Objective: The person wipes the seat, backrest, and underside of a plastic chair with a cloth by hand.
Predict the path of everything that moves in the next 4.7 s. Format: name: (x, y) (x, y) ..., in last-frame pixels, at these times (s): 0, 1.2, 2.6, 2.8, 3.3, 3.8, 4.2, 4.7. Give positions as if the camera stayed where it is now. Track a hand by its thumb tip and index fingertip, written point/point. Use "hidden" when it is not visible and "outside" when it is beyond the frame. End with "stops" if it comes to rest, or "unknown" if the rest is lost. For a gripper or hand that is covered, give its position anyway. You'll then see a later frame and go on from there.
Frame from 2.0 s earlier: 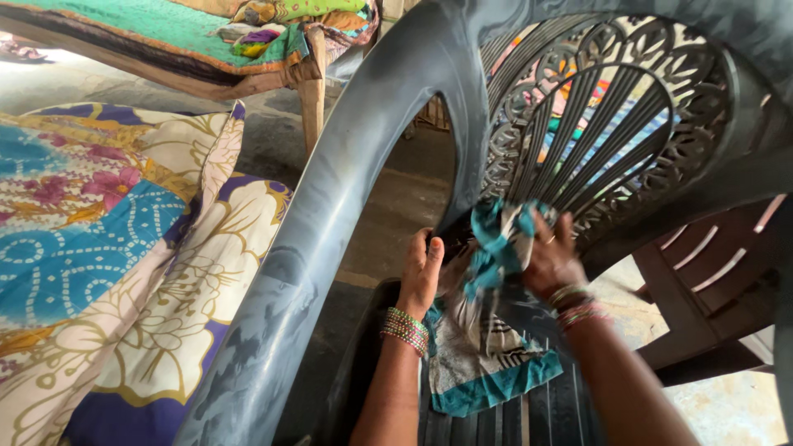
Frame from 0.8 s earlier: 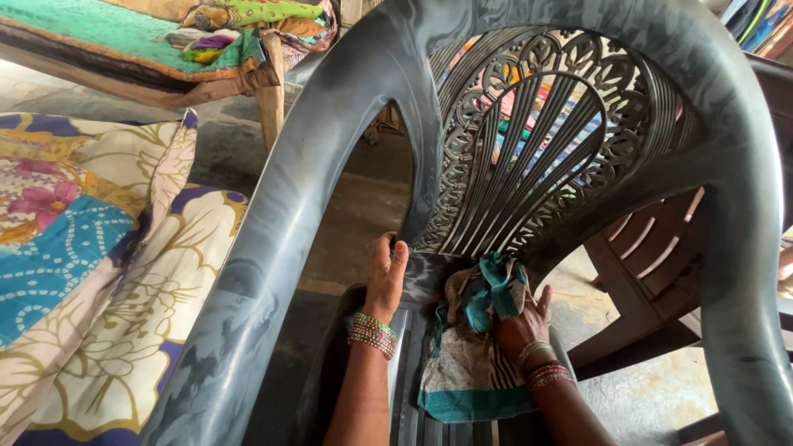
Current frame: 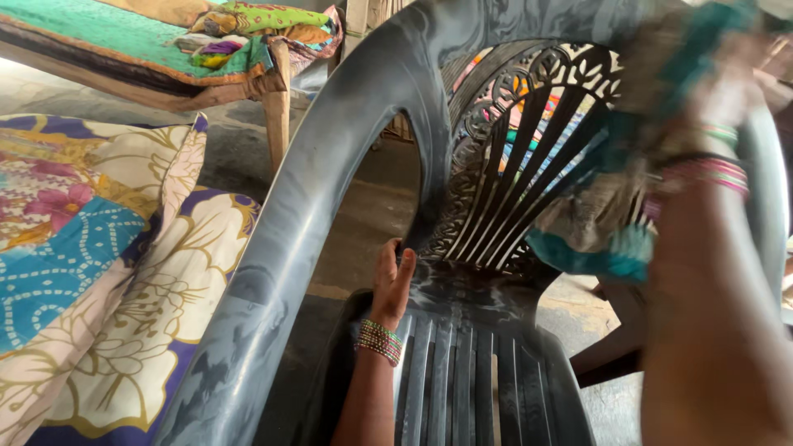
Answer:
teal and beige patterned cloth: (632, 161) (664, 177) (458, 295) (448, 348) (420, 379) (449, 343) (422, 367) (530, 326)
left hand: (408, 252)/(406, 241) (408, 254)/(403, 240) (403, 248)/(400, 236) (407, 247)/(406, 238) (409, 246)/(410, 238) (409, 247)/(407, 236) (413, 249)/(408, 237) (424, 247)/(411, 231)
right hand: (677, 97)/(691, 59) (734, 88)/(749, 50) (464, 263)/(474, 221) (449, 313)/(448, 280) (421, 383)/(405, 361) (463, 345)/(460, 328) (447, 383)/(428, 339) (548, 331)/(561, 318)

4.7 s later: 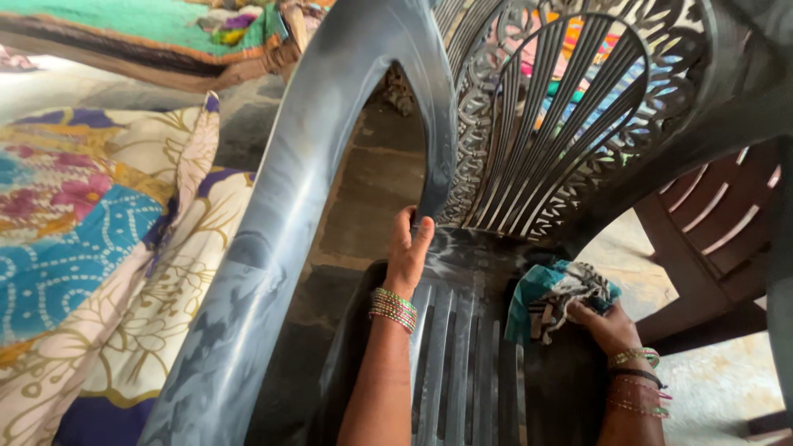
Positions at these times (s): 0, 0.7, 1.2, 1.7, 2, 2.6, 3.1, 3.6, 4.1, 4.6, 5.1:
teal and beige patterned cloth: (558, 300) (538, 274) (538, 270) (542, 264) (479, 269) (471, 283) (464, 293) (478, 298) (476, 267) (474, 267) (459, 253)
left hand: (428, 221)/(418, 207) (447, 205)/(424, 196) (460, 218)/(409, 188) (461, 233)/(410, 188) (477, 245)/(444, 203) (534, 280)/(525, 244) (525, 311)/(528, 292) (528, 314)/(529, 275) (500, 287)/(498, 254) (500, 270)/(492, 237) (471, 246)/(463, 209)
right hand: (576, 305)/(592, 291) (562, 283)/(584, 291) (557, 274)/(579, 279) (568, 266)/(588, 272) (460, 312)/(465, 285) (520, 270)/(512, 258) (540, 246)/(547, 233) (553, 235)/(553, 228) (546, 239)/(553, 222) (549, 240)/(557, 217) (543, 241)/(555, 215)

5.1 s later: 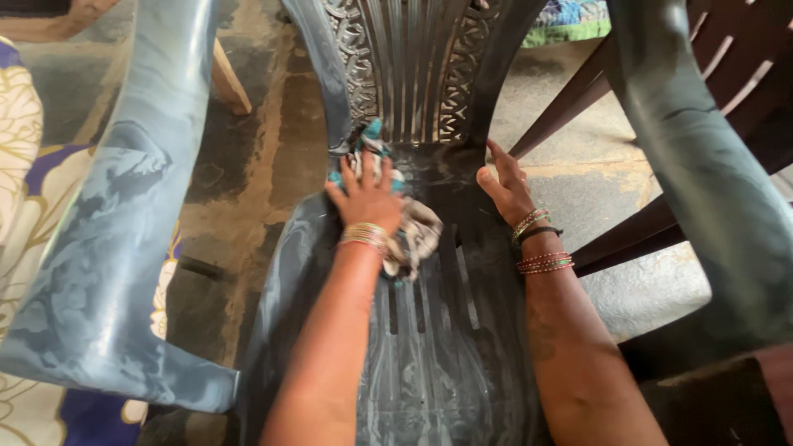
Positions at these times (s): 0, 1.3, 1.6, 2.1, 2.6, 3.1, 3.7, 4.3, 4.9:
teal and beige patterned cloth: (390, 204) (426, 195) (367, 215) (373, 220) (394, 206) (447, 171) (429, 201) (417, 218) (434, 221)
left hand: (402, 194)/(386, 153) (348, 150)/(362, 159) (352, 151)/(367, 161) (358, 149)/(371, 158) (388, 160)/(391, 154) (433, 187)/(419, 162) (419, 175)/(416, 165) (386, 158)/(398, 165) (396, 166)/(398, 167)
right hand: (480, 173)/(493, 141) (442, 216)/(444, 171) (372, 289)/(343, 254) (382, 279)/(357, 258) (387, 264)/(369, 246) (422, 230)/(413, 204) (394, 255)/(387, 230) (416, 266)/(393, 229) (456, 229)/(442, 206)

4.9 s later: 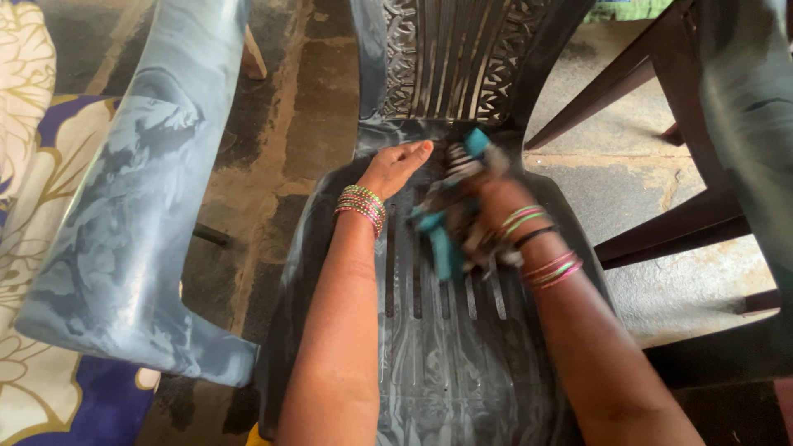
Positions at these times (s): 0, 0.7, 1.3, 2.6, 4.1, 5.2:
teal and beige patterned cloth: (458, 208) (459, 241) (468, 229) (485, 229) (457, 206) (418, 173)
left hand: (427, 148)/(426, 149) (425, 152)/(425, 149) (426, 150)/(427, 149) (522, 224)/(504, 160) (499, 224)/(488, 175) (441, 173)/(430, 138)
right hand: (482, 217)/(468, 193) (470, 239)/(447, 222) (481, 212)/(475, 189) (498, 182)/(493, 145) (509, 179)/(506, 155) (506, 175)/(501, 160)

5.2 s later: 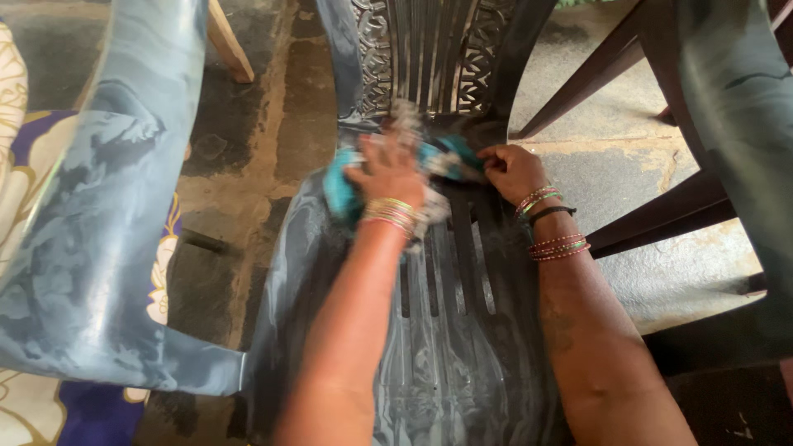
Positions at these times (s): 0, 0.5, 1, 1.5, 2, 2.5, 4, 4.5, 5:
teal and beige patterned cloth: (399, 173) (424, 204) (374, 195) (436, 208) (425, 200) (403, 183) (442, 216) (402, 187) (374, 200)
left hand: (422, 172)/(409, 137) (463, 212)/(461, 190) (381, 176)/(355, 150) (457, 216)/(455, 190) (478, 207)/(456, 163) (430, 174)/(419, 136) (487, 212)/(476, 188) (448, 187)/(439, 146) (407, 171)/(375, 132)

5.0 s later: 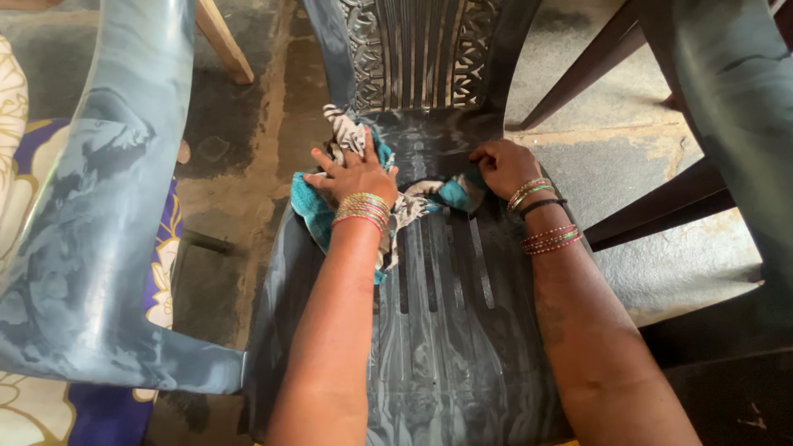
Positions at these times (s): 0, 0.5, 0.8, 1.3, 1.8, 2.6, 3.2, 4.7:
teal and beige patterned cloth: (369, 198) (406, 202) (430, 199) (394, 186) (397, 183) (414, 194) (441, 218) (424, 211)
left hand: (402, 168)/(369, 129) (452, 197)/(431, 167) (456, 203)/(449, 169) (439, 177)/(411, 131) (429, 173)/(418, 135) (444, 191)/(430, 147) (482, 214)/(466, 180) (442, 140)/(426, 103)
right hand: (486, 160)/(476, 155) (487, 161)/(477, 155) (487, 160)/(478, 153) (489, 160)/(478, 155) (487, 159)/(475, 153) (485, 160)/(476, 150) (488, 165)/(479, 150) (439, 207)/(435, 141)

